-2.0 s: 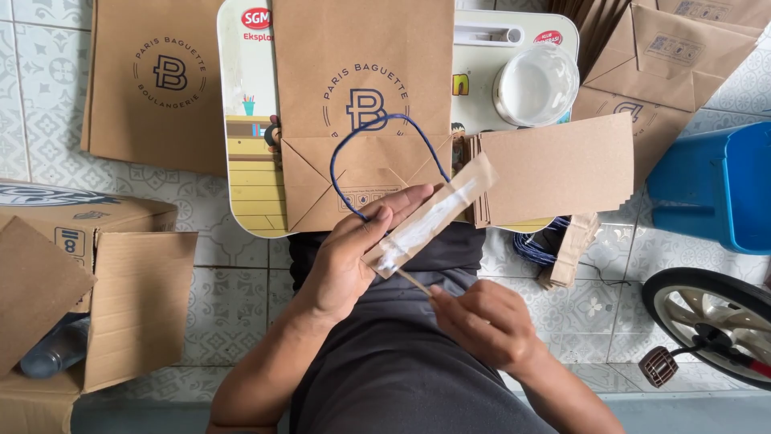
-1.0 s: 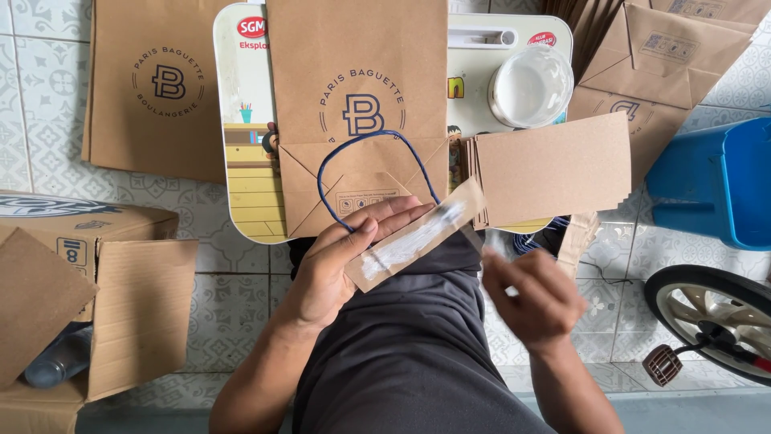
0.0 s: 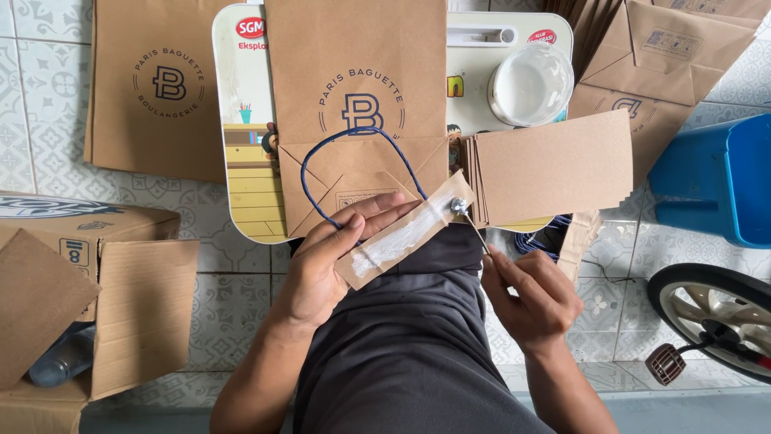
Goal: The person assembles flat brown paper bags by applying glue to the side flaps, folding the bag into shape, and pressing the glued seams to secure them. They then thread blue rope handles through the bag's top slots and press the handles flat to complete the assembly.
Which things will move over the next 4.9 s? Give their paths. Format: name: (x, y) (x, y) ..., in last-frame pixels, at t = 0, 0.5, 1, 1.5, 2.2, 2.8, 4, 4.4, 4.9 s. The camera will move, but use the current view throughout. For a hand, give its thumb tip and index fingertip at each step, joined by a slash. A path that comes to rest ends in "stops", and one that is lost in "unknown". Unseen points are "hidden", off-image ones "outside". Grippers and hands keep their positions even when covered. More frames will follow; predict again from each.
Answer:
thin glue applicator stick: (476, 231) (412, 280) (481, 222) (403, 278) (448, 240) (467, 223) (440, 247) (442, 243) (419, 260)
right hand: (491, 252)/(492, 254) (428, 300)/(436, 294) (495, 245)/(494, 243) (421, 295)/(430, 295) (464, 258)/(465, 258) (481, 248)/(486, 251) (459, 270)/(463, 272) (460, 266)/(460, 262) (435, 278)/(437, 277)

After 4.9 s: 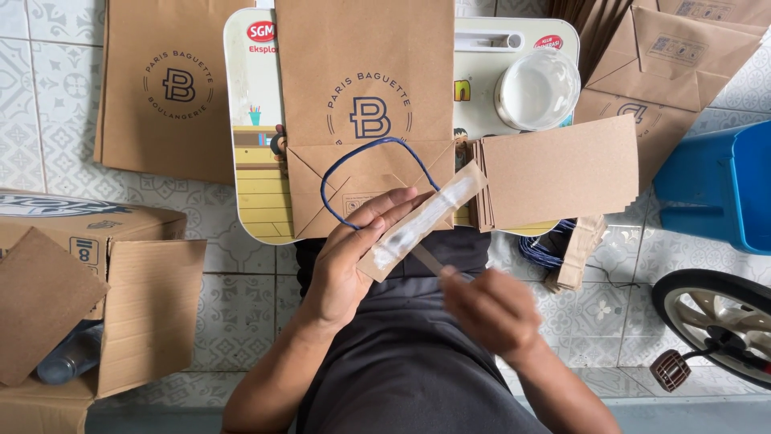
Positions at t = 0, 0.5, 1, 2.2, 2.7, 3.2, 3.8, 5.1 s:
blue rope handle with brown paper strip: (422, 222) (414, 217) (406, 200) (452, 195) (591, 116) (621, 63) (596, 25) (370, 41)
thin glue applicator stick: (428, 260) (586, 165) (563, 99) (544, 106) stops
brown Paris Baguette paper bag: (369, 110) (369, 110) (369, 110) (369, 110) (369, 110) (368, 140) (364, 151) (349, 133)
left hand: (382, 221)/(414, 192) (372, 214)/(405, 186) (354, 201)/(384, 172) (377, 207)/(415, 164) (380, 108)/(393, 39) (361, 27)/(351, 4) (345, 86)/(358, 77) (323, 61)/(344, 53)
right hand: (443, 278)/(446, 278) (598, 192)/(595, 206) (566, 119)/(575, 107) (450, 237)/(433, 198) (569, 172)/(562, 93) (592, 110)/(582, 59) (595, 48)/(602, 7) (370, 50)/(372, 20)

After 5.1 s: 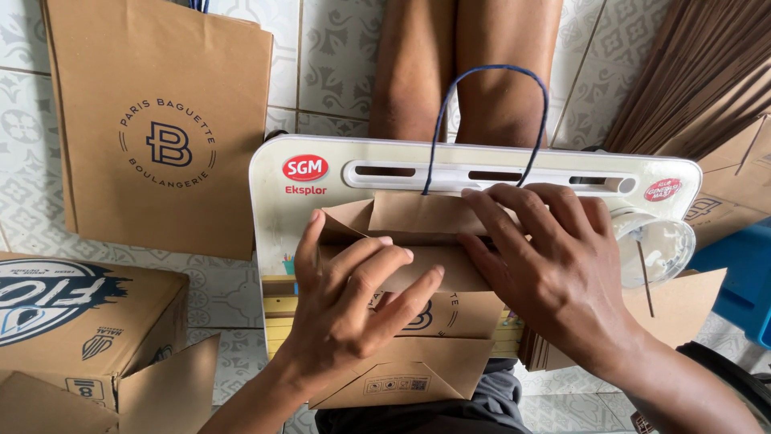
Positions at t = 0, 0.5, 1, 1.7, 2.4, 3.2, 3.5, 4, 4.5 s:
blue rope handle with brown paper strip: (464, 217) (441, 209) (431, 203) (437, 197) stops
brown Paris Baguette paper bag: (416, 307) (406, 298) (403, 294) (410, 283) (412, 276) (417, 276) stops
left hand: (408, 273)/(437, 267) (332, 230)/(378, 199) (348, 209)/(374, 202) (360, 203)/(380, 201) (368, 201)/(386, 192) (374, 209)/(393, 200) (381, 206)/(397, 200) stops
right hand: (460, 221)/(472, 194) (445, 223)/(449, 188) (444, 215)/(439, 181) (491, 151)/(500, 100) (493, 151)/(500, 125) (490, 156)/(495, 129) (490, 158)/(496, 132) (494, 156)/(500, 142) (500, 156)/(507, 143)

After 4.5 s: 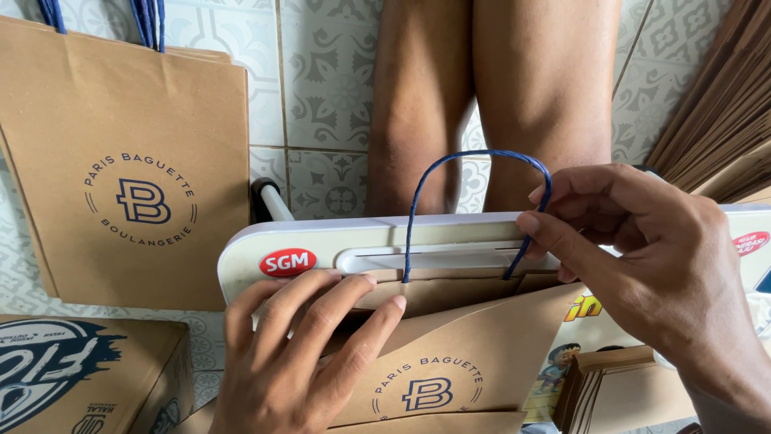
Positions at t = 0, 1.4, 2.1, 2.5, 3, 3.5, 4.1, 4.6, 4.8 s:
blue rope handle with brown paper strip: (451, 294) (441, 311) (450, 310) (446, 307) (442, 310) (444, 311) (448, 317) stops
brown Paris Baguette paper bag: (428, 379) (441, 429) (440, 411) (438, 402) (435, 405) stops
left hand: (374, 309)/(398, 299) (395, 333)/(385, 344) (364, 350)/(390, 362) (363, 334)/(384, 351) (348, 333)/(379, 354) (338, 336)/(381, 354) (355, 345)/(384, 360) (381, 340)/(388, 362) (379, 338)/(391, 362)
right hand: (527, 226)/(535, 207) (498, 303)/(502, 295) (522, 310)/(509, 315) (521, 317)/(497, 305) (523, 304)/(499, 306) (526, 303)/(498, 307) (510, 299)/(507, 315) (514, 306)/(494, 294) (518, 304)/(492, 296)

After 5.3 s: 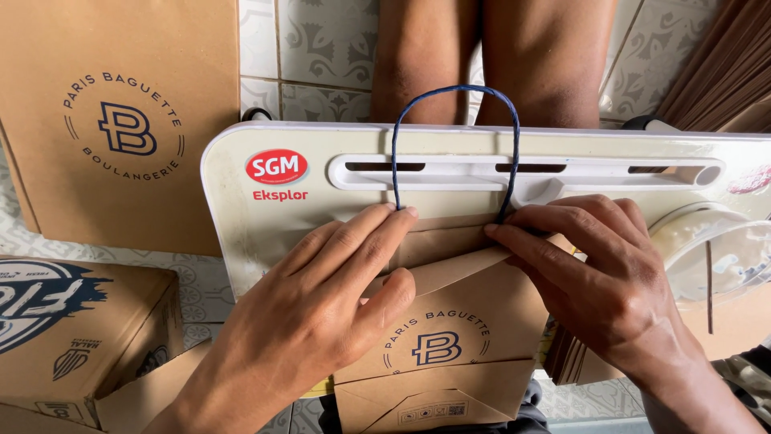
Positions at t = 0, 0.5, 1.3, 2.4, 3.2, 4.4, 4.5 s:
brown Paris Baguette paper bag: (436, 334) (436, 335) (437, 332) (436, 317) (444, 336) (447, 338) (446, 330)
left hand: (388, 264)/(385, 280) (386, 261)/(383, 279) (392, 267)/(390, 276) (401, 262)/(392, 273) (422, 293)/(429, 278) (422, 291)/(424, 291) (423, 289)/(423, 289)
right hand: (519, 241)/(494, 227) (522, 238)/(494, 227) (511, 245)/(502, 227) (480, 267)/(495, 240) (496, 247)/(485, 236) (510, 281)/(479, 254) (508, 278)/(476, 254)

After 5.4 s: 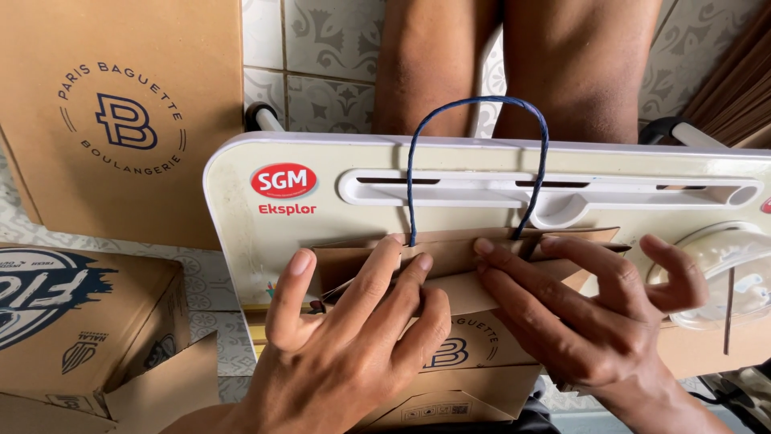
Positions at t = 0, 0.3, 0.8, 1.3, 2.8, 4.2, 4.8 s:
blue rope handle with brown paper strip: (460, 256) (463, 254) (464, 248) (463, 246) (464, 247) (477, 287) (474, 283)
brown Paris Baguette paper bag: (445, 340) (446, 341) (448, 336) (444, 337) (454, 350) (466, 405) (464, 400)
left hand: (427, 293)/(427, 302) (432, 302)/(421, 303) (438, 282)/(446, 271) (436, 267)/(435, 276) (389, 263)/(415, 275) (386, 293)/(425, 338) (405, 294)/(423, 332)
right hand: (527, 289)/(491, 269) (532, 274)/(518, 274) (544, 270)/(524, 260) (548, 262)/(526, 250) (547, 257)/(525, 252) (555, 304)/(538, 304) (552, 300)/(524, 301)

